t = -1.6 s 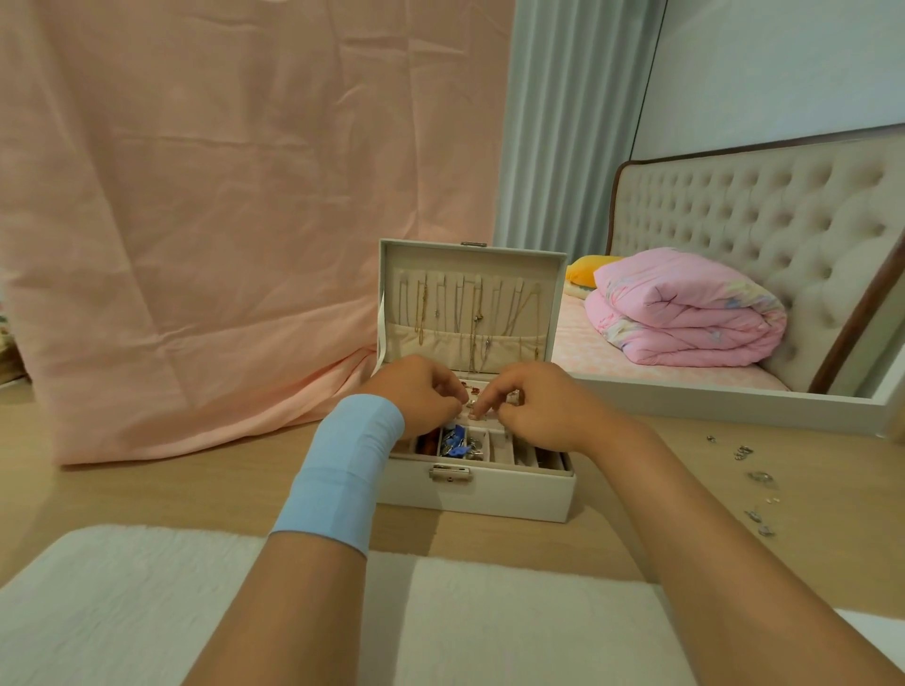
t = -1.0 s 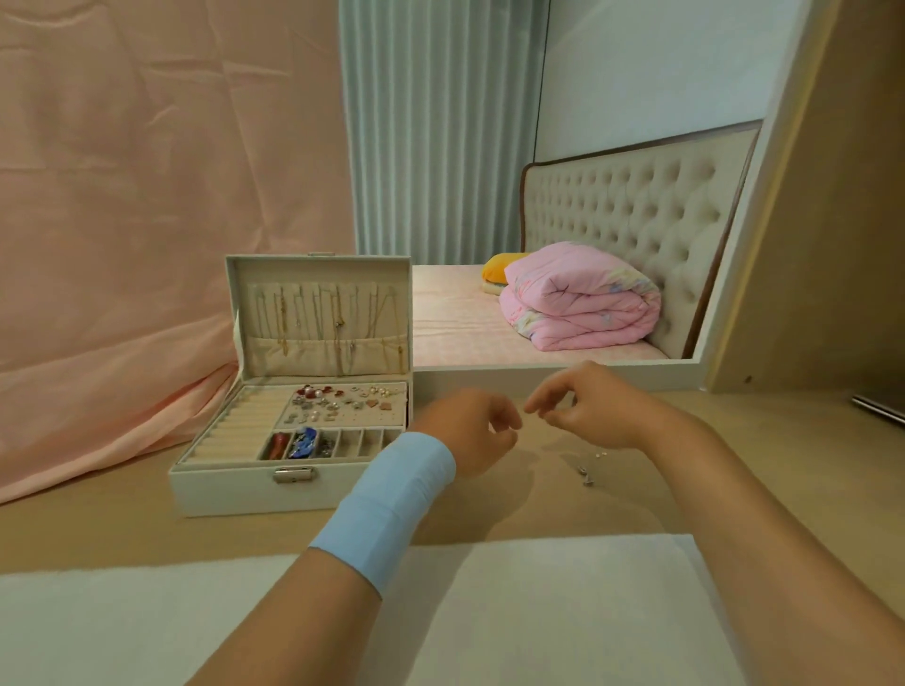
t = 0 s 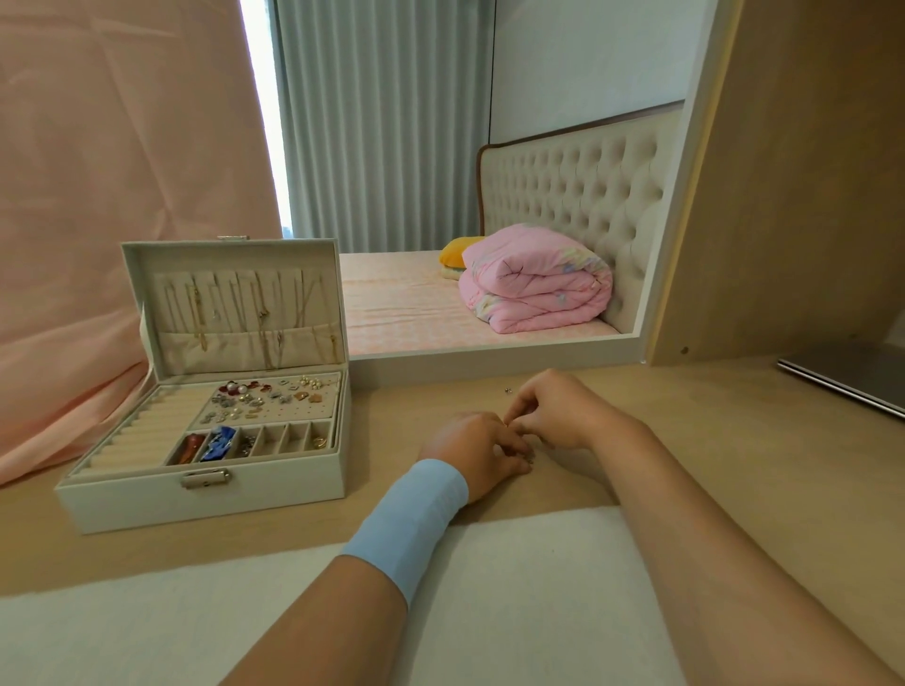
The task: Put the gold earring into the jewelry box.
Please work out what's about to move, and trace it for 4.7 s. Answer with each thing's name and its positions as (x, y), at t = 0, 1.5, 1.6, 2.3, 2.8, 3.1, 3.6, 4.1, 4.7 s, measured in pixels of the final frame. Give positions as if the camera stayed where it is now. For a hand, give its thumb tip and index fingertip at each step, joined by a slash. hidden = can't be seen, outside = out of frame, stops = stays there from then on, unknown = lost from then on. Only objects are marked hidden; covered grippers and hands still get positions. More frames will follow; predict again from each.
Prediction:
silver stud earring: (509, 426) (254, 350) (248, 340) (293, 376) (269, 401) (268, 398) (249, 404) stops
silver stud earring: (529, 458) (250, 344) (244, 334) (245, 357) (249, 358) (249, 359) (234, 354) (259, 341) (261, 338)
left hand: (531, 458)/(534, 451) (248, 341)/(250, 348) (244, 333)/(248, 343) (243, 348)/(244, 353) (249, 355)/(248, 361) (249, 358)/(248, 363) (232, 352)/(231, 357) (252, 336)/(256, 339) (252, 334)/(260, 332)
right hand: (515, 431)/(504, 430) (256, 353)/(251, 321) (250, 341)/(246, 322) (298, 379)/(292, 376) (275, 397)/(269, 398) (278, 393)/(273, 395) (258, 398)/(255, 402) (255, 356)/(254, 335) (265, 344)/(264, 334)

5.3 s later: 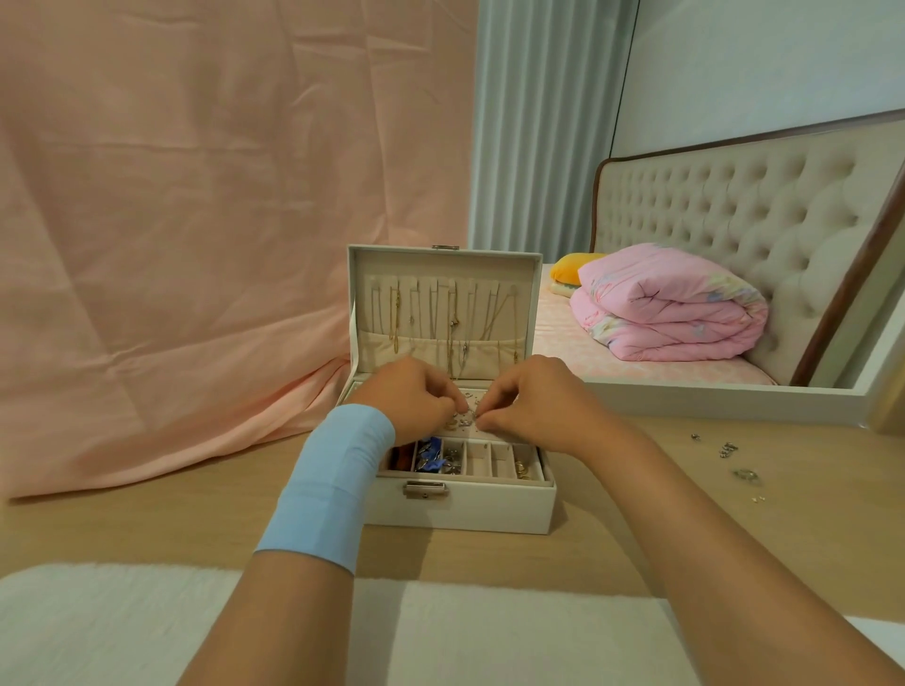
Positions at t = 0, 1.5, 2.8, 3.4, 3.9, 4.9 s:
silver hoop earring: (741, 474) (741, 474) (571, 402) (466, 421) (478, 453) hidden
silver hoop earring: (751, 477) (751, 477) (611, 418) (481, 443) (492, 453) hidden
left hand: (444, 403)/(471, 411) (726, 459)/(749, 462) (574, 401)/(575, 400) (461, 418)/(465, 412) (478, 445)/(484, 447) (687, 439)/(698, 424)
right hand: (478, 422)/(474, 417) (762, 457)/(737, 449) (615, 410)/(603, 405) (479, 442)/(475, 440) (494, 442)/(483, 450) (756, 447)/(722, 424)

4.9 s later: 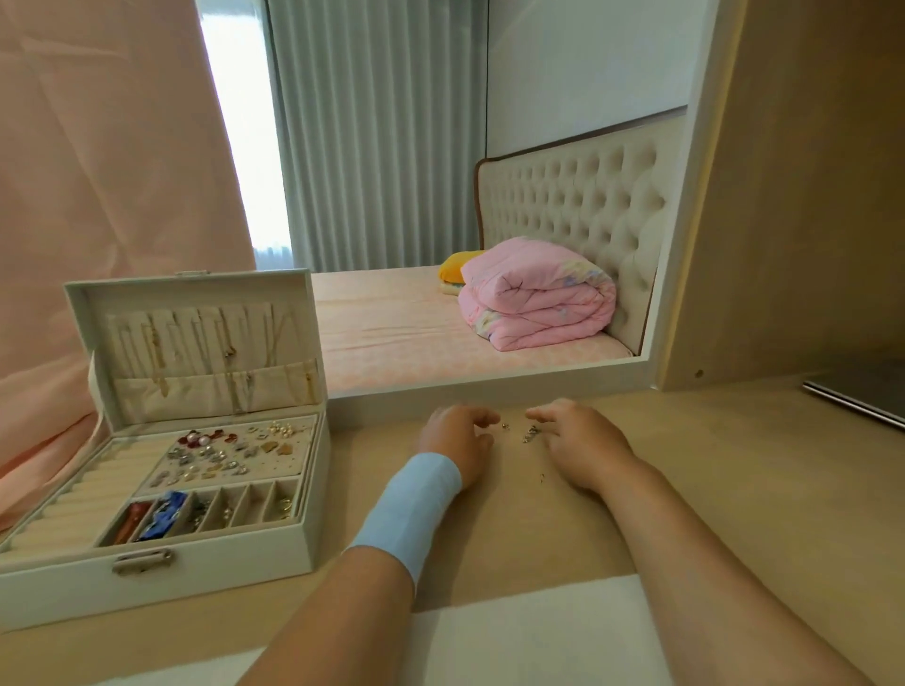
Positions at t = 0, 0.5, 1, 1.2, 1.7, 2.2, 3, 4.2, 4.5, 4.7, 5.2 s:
small curved metal earring: (533, 430) (536, 433) (542, 417) (546, 410) (545, 417) (541, 417) (271, 435) hidden hidden hidden hidden
small curved metal earring: (527, 438) (527, 438) (527, 438) (527, 438) (527, 438) (535, 439) (255, 415) hidden hidden hidden hidden
left hand: (485, 432)/(498, 415) (523, 432)/(526, 428) (488, 407)/(502, 397) (503, 422)/(510, 414) (512, 415)/(523, 415) (540, 424)/(533, 425) (238, 424)/(246, 414) (239, 443)/(251, 439) (386, 441)/(399, 436) (470, 449)/(485, 446) (540, 476)/(532, 468)
right hand: (546, 428)/(522, 411) (544, 425)/(532, 425) (550, 405)/(533, 398) (553, 397)/(537, 390) (550, 406)/(538, 397) (546, 404)/(535, 395) (274, 440)/(260, 425) (260, 463)/(244, 466) (426, 431)/(412, 432) (514, 455)/(499, 446) (539, 474)/(531, 471)

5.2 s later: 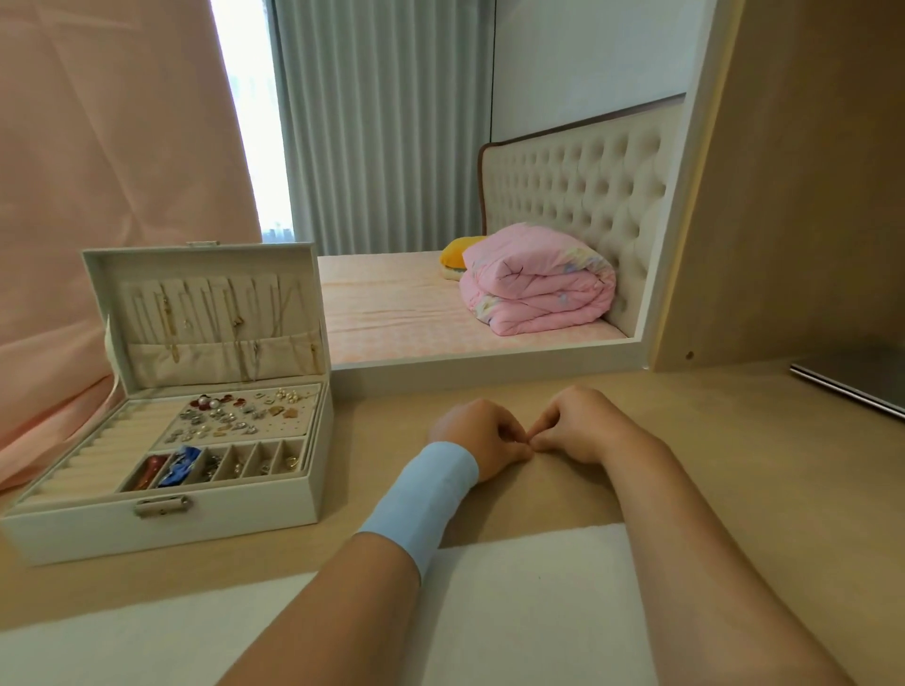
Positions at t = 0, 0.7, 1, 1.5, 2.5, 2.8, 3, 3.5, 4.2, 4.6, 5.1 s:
tiny gold earring: (530, 444) (531, 417) (527, 418) (428, 395) (246, 349) (244, 354) (250, 359) (249, 365) (266, 414) hidden hidden
tiny gold earring: (527, 451) (524, 440) (529, 436) (424, 394) (252, 352) (251, 356) (253, 359) (246, 366) (229, 364) (246, 354) (249, 356)
left hand: (531, 444)/(524, 437) (525, 432)/(522, 430) (526, 426)/(526, 430) (418, 394)/(426, 402) (240, 353)/(252, 361) (239, 354)/(250, 364) (242, 357)/(252, 369) (232, 361)/(241, 375) (218, 364)/(223, 370) (235, 348)/(249, 354) (233, 346)/(243, 355)
right hand: (531, 442)/(523, 440) (533, 415)/(527, 409) (531, 419)/(525, 412) (440, 402)/(416, 392) (245, 350)/(232, 341) (247, 355)/(223, 347) (249, 364)/(238, 351) (250, 368)/(239, 364) (262, 409)/(255, 414) (235, 360)/(227, 344) (248, 354)/(233, 351)

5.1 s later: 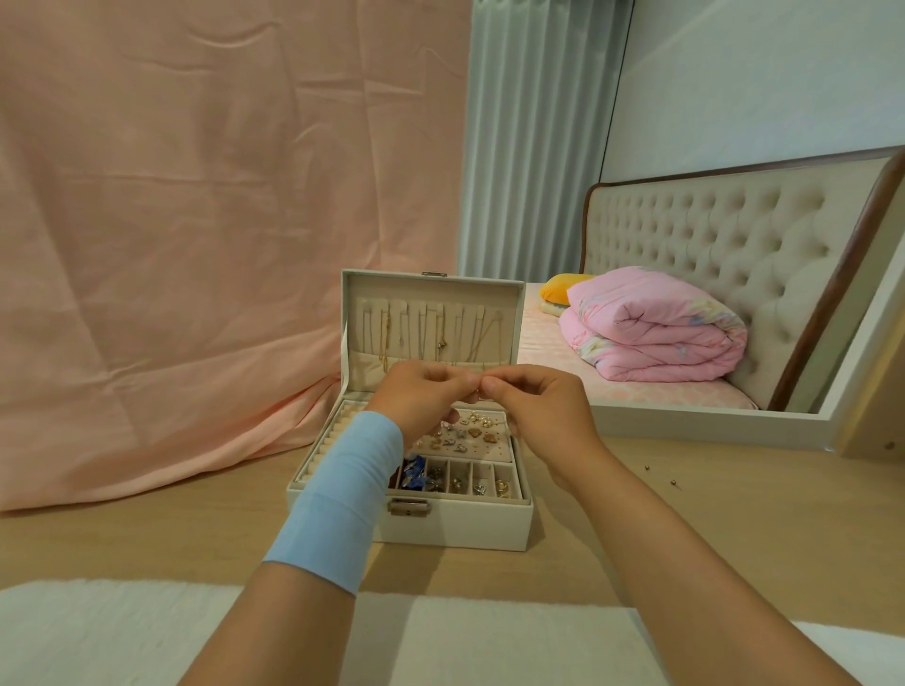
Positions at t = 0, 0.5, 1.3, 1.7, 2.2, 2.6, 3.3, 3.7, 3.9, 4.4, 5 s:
tiny gold earring: (481, 382) (468, 438) (465, 445) hidden hidden hidden hidden hidden hidden hidden hidden
tiny dark stud earring: (646, 468) (646, 468) (646, 468) (646, 468) (646, 468) (649, 467) (652, 466) (654, 466) (636, 448) (489, 396) (427, 379)
tiny dark stud earring: (673, 484) (673, 484) (673, 484) (673, 484) (673, 484) (678, 483) (686, 482) (675, 473) (656, 453) (535, 426) (485, 434)
left hand: (479, 372)/(482, 381) (458, 440)/(469, 437) (460, 441)/(470, 436) (467, 433)/(480, 424) (482, 435)/(488, 405) (534, 425)/(537, 398) (650, 462)/(649, 452) (642, 458)/(642, 461) (623, 442)/(628, 442) (484, 398)/(490, 399) (426, 382)/(432, 373)
right hand: (484, 380)/(478, 377) (470, 434)/(466, 437) (475, 440)/(459, 443) (526, 405)/(500, 401) (525, 432)/(490, 415) (598, 423)/(567, 413) (677, 482)/(667, 474) (669, 471)/(661, 478) (647, 454)/(640, 459) (531, 430)/(525, 424) (484, 431)/(482, 433)

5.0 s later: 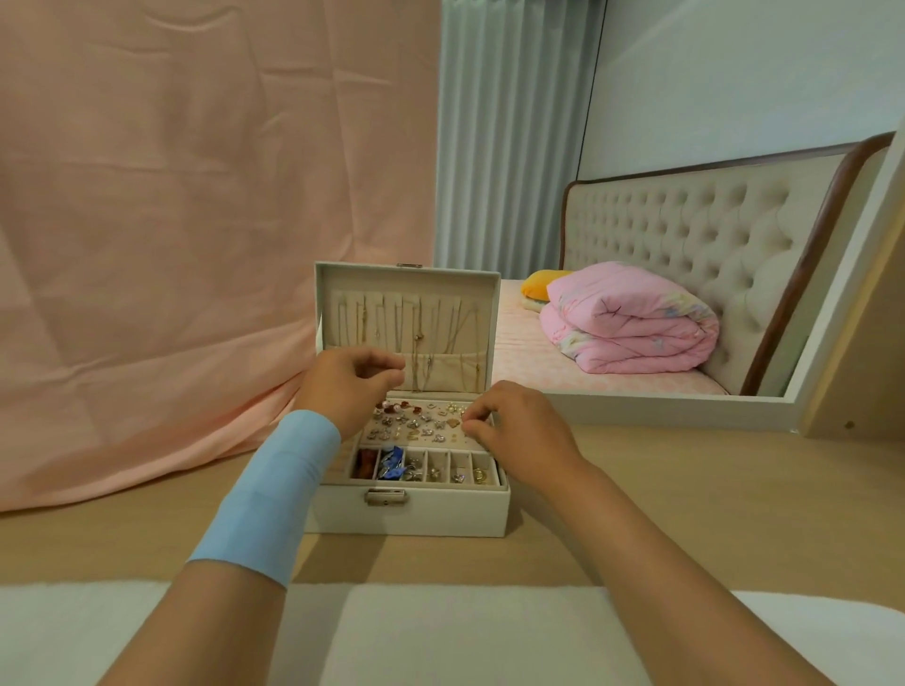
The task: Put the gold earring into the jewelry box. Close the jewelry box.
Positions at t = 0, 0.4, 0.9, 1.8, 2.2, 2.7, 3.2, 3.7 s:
cream jewelry box with hinged lid: (402, 400) (402, 400) (402, 400) (402, 400) (402, 400) (402, 397) (391, 446) (391, 460)
tiny dark stud earring: (403, 369) (431, 379) (454, 392) (463, 431) (465, 438) hidden hidden hidden
left hand: (402, 373)/(408, 364) (430, 384)/(434, 373) (460, 392)/(457, 373) (440, 425)/(452, 421) (407, 376)/(415, 362) (356, 266)/(324, 256) (303, 395)/(292, 358) (295, 477)/(290, 434)
right hand: (462, 421)/(460, 423) (462, 425)/(456, 421) (457, 397)/(458, 390) (482, 430)/(460, 432) (503, 382)/(483, 364) (467, 300)/(503, 259) (489, 405)/(485, 366) (485, 488)/(476, 437)

